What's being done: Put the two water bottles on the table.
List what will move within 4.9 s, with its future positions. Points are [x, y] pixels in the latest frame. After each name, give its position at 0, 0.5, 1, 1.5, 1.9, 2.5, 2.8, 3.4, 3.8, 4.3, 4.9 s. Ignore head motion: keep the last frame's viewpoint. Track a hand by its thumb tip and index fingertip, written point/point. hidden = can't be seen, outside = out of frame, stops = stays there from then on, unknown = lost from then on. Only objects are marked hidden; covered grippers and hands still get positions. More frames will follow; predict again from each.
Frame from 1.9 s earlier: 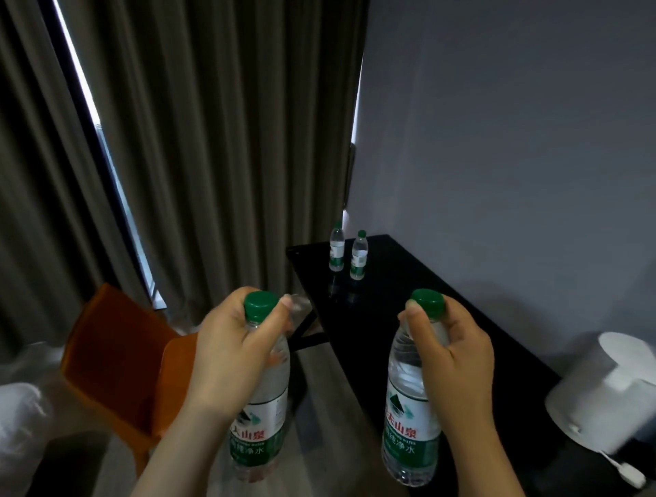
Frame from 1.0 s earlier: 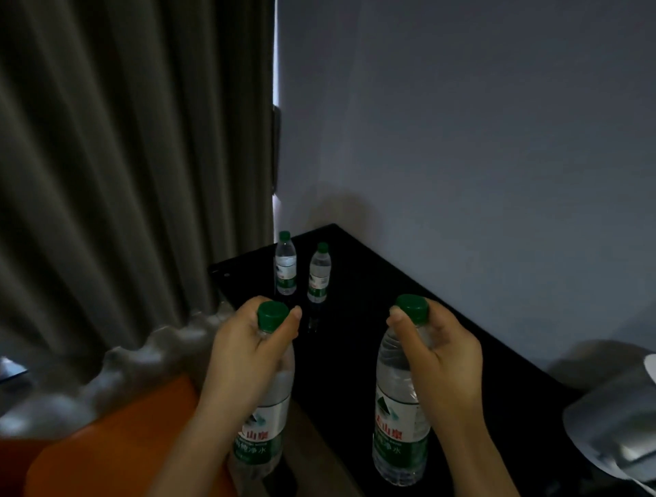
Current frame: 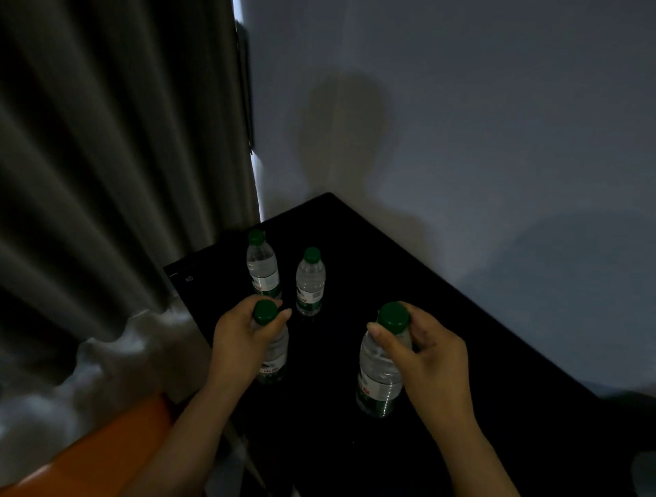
green-capped water bottle: [271, 345] [259, 312] [257, 310] [256, 308] [257, 308] [256, 311] [260, 318] [270, 335] hidden hidden hidden
green-capped water bottle: [381, 364] [352, 349] [326, 335] [310, 319] [310, 320] [316, 325] [316, 325] [316, 325] hidden hidden hidden
left hand: [285, 314]/[281, 313] [272, 298]/[269, 296] [271, 296]/[268, 295] [271, 295]/[268, 292] [273, 294]/[269, 293] [270, 297]/[265, 297] [301, 297]/[300, 290] outside/[508, 490] outside unknown
right hand: [372, 328]/[377, 326] [346, 325]/[348, 325] [321, 313]/[325, 310] [307, 303]/[310, 295] [307, 304]/[312, 293] [349, 355]/[361, 349] [363, 373]/[374, 364] outside unknown

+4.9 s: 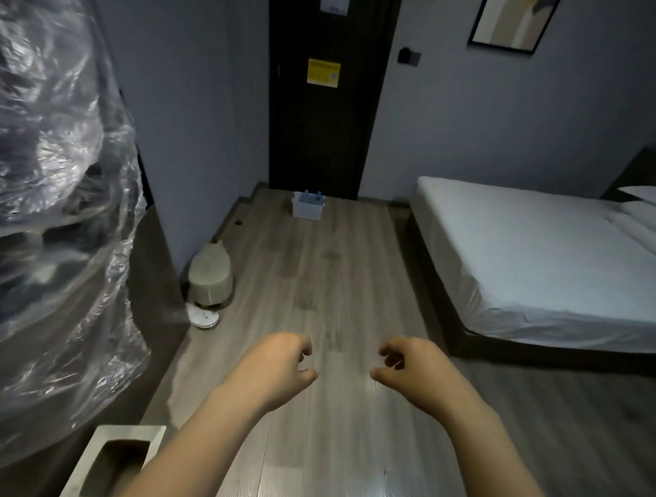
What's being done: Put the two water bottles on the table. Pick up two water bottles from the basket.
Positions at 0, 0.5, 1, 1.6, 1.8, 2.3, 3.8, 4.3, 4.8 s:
left hand: [318, 361]/[313, 342] [347, 253]/[339, 246] [333, 199]/[327, 197] [321, 162]/[317, 162] [325, 152]/[322, 151] [328, 141]/[325, 142] [317, 125]/[314, 129] [310, 154]/[308, 155] [304, 189]/[302, 189]
right hand: [370, 368]/[376, 346] [378, 252]/[381, 244] [358, 199]/[360, 195] [342, 166]/[345, 166] [345, 156]/[347, 156] [345, 145]/[346, 145] [332, 132]/[332, 133] [324, 157]/[326, 158] [317, 190]/[317, 189]

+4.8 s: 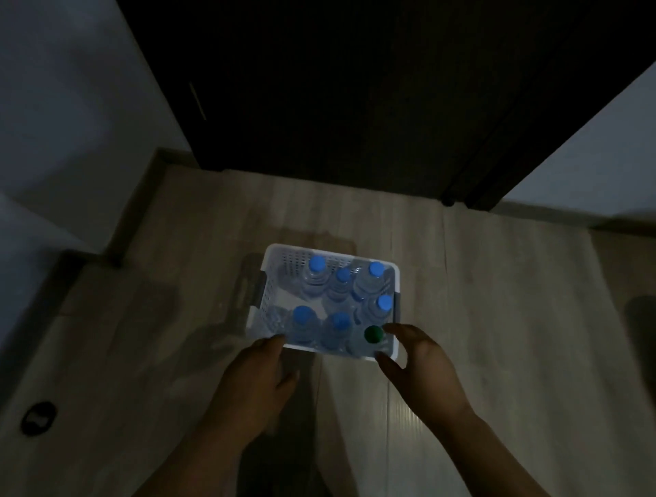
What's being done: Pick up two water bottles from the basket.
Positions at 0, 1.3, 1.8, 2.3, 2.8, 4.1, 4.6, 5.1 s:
blue-capped water bottle: [302, 326] [305, 330] [301, 329] [307, 342] [293, 350] hidden hidden hidden
green-capped water bottle: [370, 341] [368, 350] [372, 350] [393, 360] [388, 363] hidden hidden hidden
left hand: [293, 366]/[284, 335] [312, 324]/[304, 306] [307, 320]/[302, 300] [311, 319]/[306, 293] [286, 272]/[304, 260] unknown
right hand: [374, 359]/[377, 331] [362, 341]/[366, 326] [372, 340]/[376, 324] [426, 323]/[417, 303] [440, 274]/[403, 275] unknown

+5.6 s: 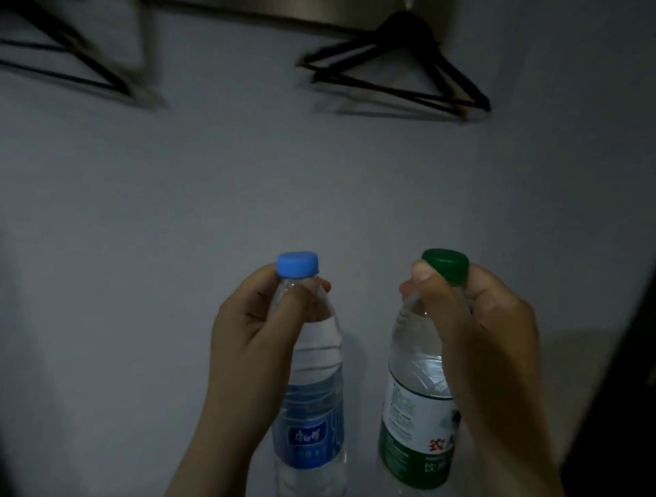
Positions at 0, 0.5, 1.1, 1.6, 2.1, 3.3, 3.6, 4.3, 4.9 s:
green-capped water bottle: [424, 379] outside hidden hidden hidden hidden hidden hidden hidden
right hand: [422, 263]/[407, 283] outside unknown

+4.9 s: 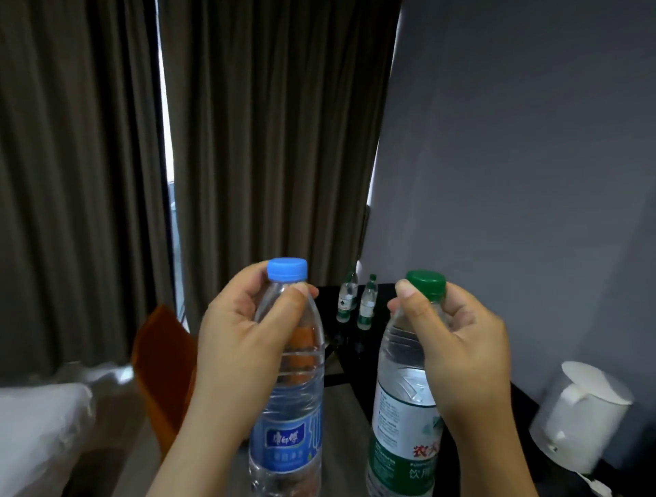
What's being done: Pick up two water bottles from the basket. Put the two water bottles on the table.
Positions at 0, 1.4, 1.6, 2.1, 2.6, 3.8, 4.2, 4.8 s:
blue-capped water bottle: [287, 387] [347, 255] [343, 258] [348, 281] [352, 293] [352, 291] [352, 291] [348, 279]
green-capped water bottle: [409, 395] [377, 254] [369, 260] [369, 280] [372, 283] stops
left hand: [303, 279]/[309, 277] [354, 238]/[355, 235] [352, 251]/[352, 245] [354, 283]/[355, 276] [356, 295]/[356, 290] [356, 293]/[356, 289] [356, 293]/[355, 290] [367, 290]/[375, 287]
right hand: [406, 283]/[396, 303] [382, 244]/[382, 244] [377, 259]/[379, 259] [375, 286]/[377, 288] [376, 294]/[378, 289] [375, 300]/[384, 295] [378, 305]/[385, 304] [377, 321]/[385, 326]

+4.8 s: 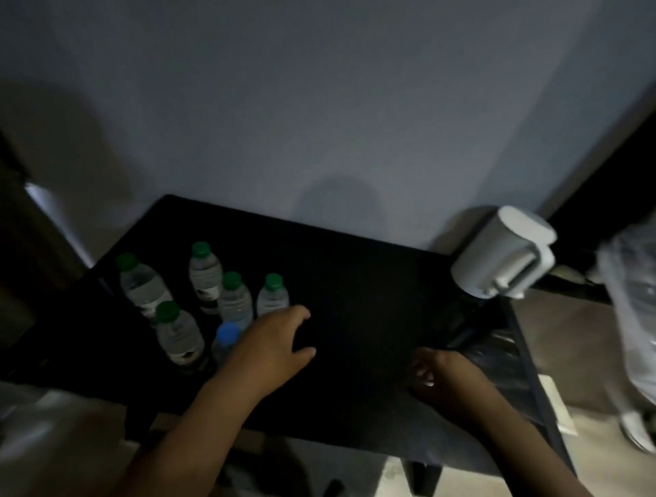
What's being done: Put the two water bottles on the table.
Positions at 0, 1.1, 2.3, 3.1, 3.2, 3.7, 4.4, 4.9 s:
left hand: [320, 341]/[316, 309] outside outside outside outside outside outside outside
right hand: [404, 383]/[410, 372] outside outside outside outside outside outside outside

